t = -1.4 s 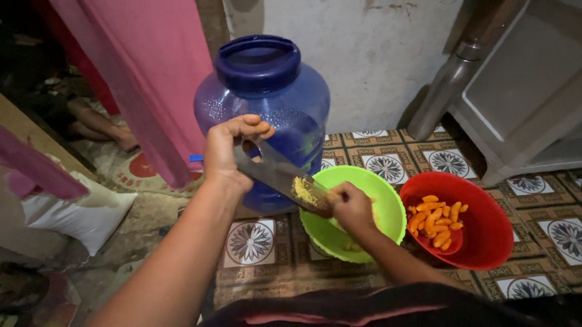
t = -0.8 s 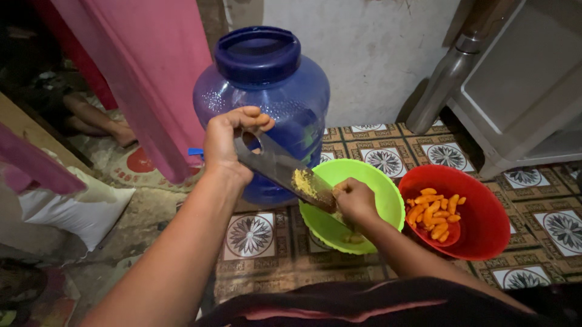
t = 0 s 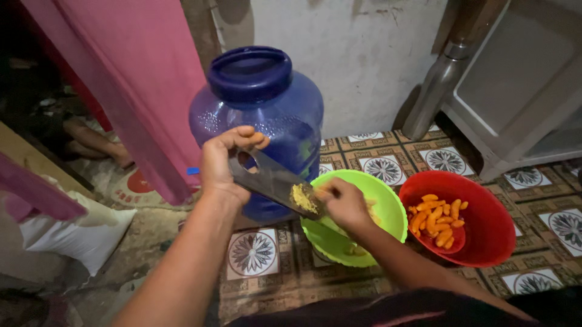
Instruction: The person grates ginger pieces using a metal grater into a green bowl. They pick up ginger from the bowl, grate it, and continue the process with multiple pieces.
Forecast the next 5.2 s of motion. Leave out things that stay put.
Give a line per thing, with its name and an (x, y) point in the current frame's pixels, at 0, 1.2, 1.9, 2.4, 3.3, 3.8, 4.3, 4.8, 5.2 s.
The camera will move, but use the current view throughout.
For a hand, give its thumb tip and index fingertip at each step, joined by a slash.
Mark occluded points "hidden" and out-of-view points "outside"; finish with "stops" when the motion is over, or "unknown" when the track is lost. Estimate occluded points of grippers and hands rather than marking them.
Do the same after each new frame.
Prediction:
peeled ginger piece: (319, 193) (325, 194) (338, 201) (330, 191) (334, 195) (335, 196) (329, 194) stops
left hand: (243, 139)/(249, 127) (252, 118)/(258, 115) (253, 125)/(258, 121) (253, 125)/(257, 122) (251, 127)/(255, 121) (250, 125)/(253, 121) (250, 126)/(253, 123) stops
right hand: (323, 196)/(324, 198) (323, 190)/(325, 198) (334, 195)/(338, 199) (325, 187)/(326, 188) (331, 189)/(333, 193) stops

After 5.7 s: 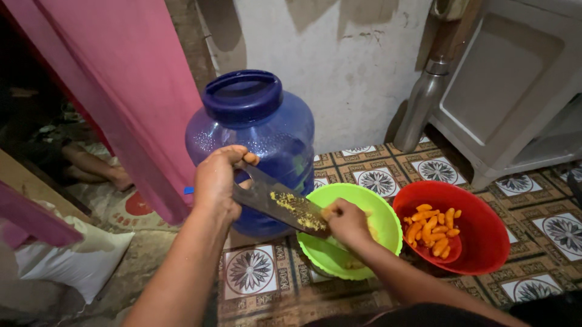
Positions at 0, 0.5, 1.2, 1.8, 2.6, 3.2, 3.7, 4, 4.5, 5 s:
metal grater: (286, 203) (282, 203) (279, 202) (271, 200) (277, 203) (277, 203) (287, 208) (287, 208) (279, 204) (277, 205)
peeled ginger piece: (325, 213) (321, 213) (295, 203) (282, 202) (309, 210) (291, 197) (343, 215) (324, 212) (302, 210) (289, 208)
left hand: (240, 153)/(243, 149) (235, 154)/(240, 149) stops
right hand: (325, 213)/(327, 217) (320, 211)/(324, 216) (300, 205)/(300, 206) (293, 204)/(291, 203) (307, 207)/(310, 211) (300, 193)/(297, 197) (341, 223)/(342, 228) (328, 214)/(328, 212) (310, 216)/(311, 216) (300, 215)/(302, 215)

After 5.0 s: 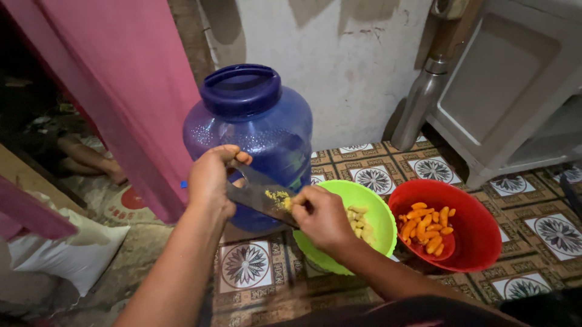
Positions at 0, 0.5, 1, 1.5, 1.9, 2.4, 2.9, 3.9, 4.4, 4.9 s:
peeled ginger piece: (288, 203) (289, 201) (283, 198) (276, 197) (303, 204) (305, 205) (309, 207) (319, 211) stops
right hand: (299, 209)/(301, 210) (300, 207)/(300, 207) (297, 204)/(297, 204) (293, 201)/(293, 202) (305, 205)/(310, 211) (308, 204)/(312, 207) (311, 205)/(315, 208) (319, 208)/(324, 212) (324, 206)/(325, 209) (321, 204)/(321, 207)

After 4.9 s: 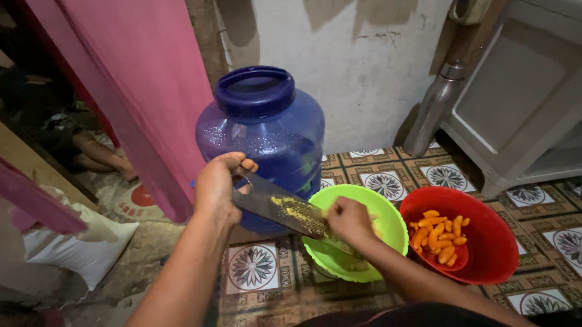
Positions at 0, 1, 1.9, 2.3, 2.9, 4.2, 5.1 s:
peeled ginger piece: (326, 214) (329, 219) (333, 220) (298, 208) (327, 219) (290, 210) (290, 207)
right hand: (328, 209)/(328, 212) (329, 214)/(332, 218) (330, 215)/(336, 219) (307, 213)/(310, 216) (330, 216)/(332, 219) (307, 214)/(305, 216) (306, 210)/(305, 209)

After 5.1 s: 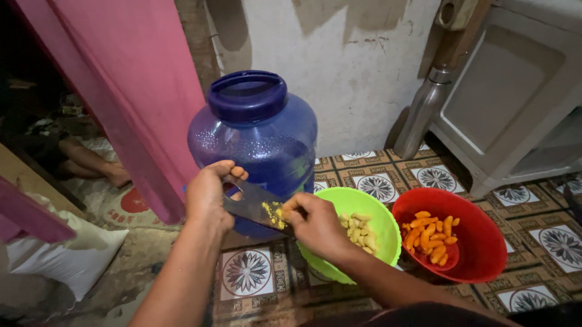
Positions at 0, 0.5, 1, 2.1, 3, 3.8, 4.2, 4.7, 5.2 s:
peeled ginger piece: (280, 213) (276, 211) (278, 211) (273, 210) (282, 214) (329, 227) (301, 220) (295, 222) (289, 223)
right hand: (296, 216)/(295, 215) (294, 216)/(291, 216) (291, 216)/(289, 217) (287, 212)/(285, 214) (292, 217)/(294, 220) (328, 221)/(328, 224) (310, 218)/(309, 220) (307, 224)/(306, 226) (302, 225)/(301, 227)

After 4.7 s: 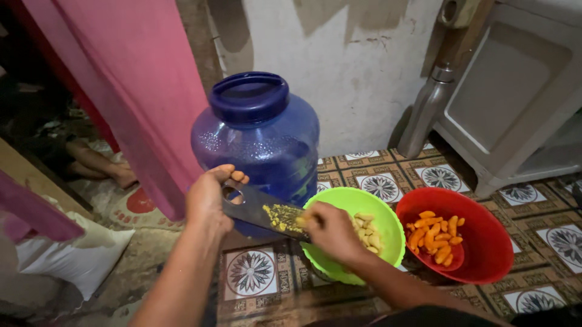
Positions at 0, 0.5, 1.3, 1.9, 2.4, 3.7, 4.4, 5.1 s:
metal grater: (276, 214) (275, 215) (282, 215) (275, 213) (271, 212) (301, 198) (305, 201) (303, 207)
peeled ginger piece: (301, 221) (296, 222) (320, 223) (285, 215) (286, 213) (321, 199) (345, 220) (348, 222)
left hand: (226, 173)/(231, 166) (227, 173)/(232, 166) (233, 171)/(238, 165) (233, 174)/(237, 166) (228, 173)/(233, 168) (266, 141)/(272, 140) (266, 140)/(271, 141) (273, 143)/(286, 137)
right hand: (313, 223)/(312, 225) (308, 224)/(307, 226) (322, 223)/(324, 228) (299, 221)/(299, 223) (300, 219)/(296, 220) (329, 201)/(327, 199) (347, 214)/(348, 218) (351, 220)/(351, 221)

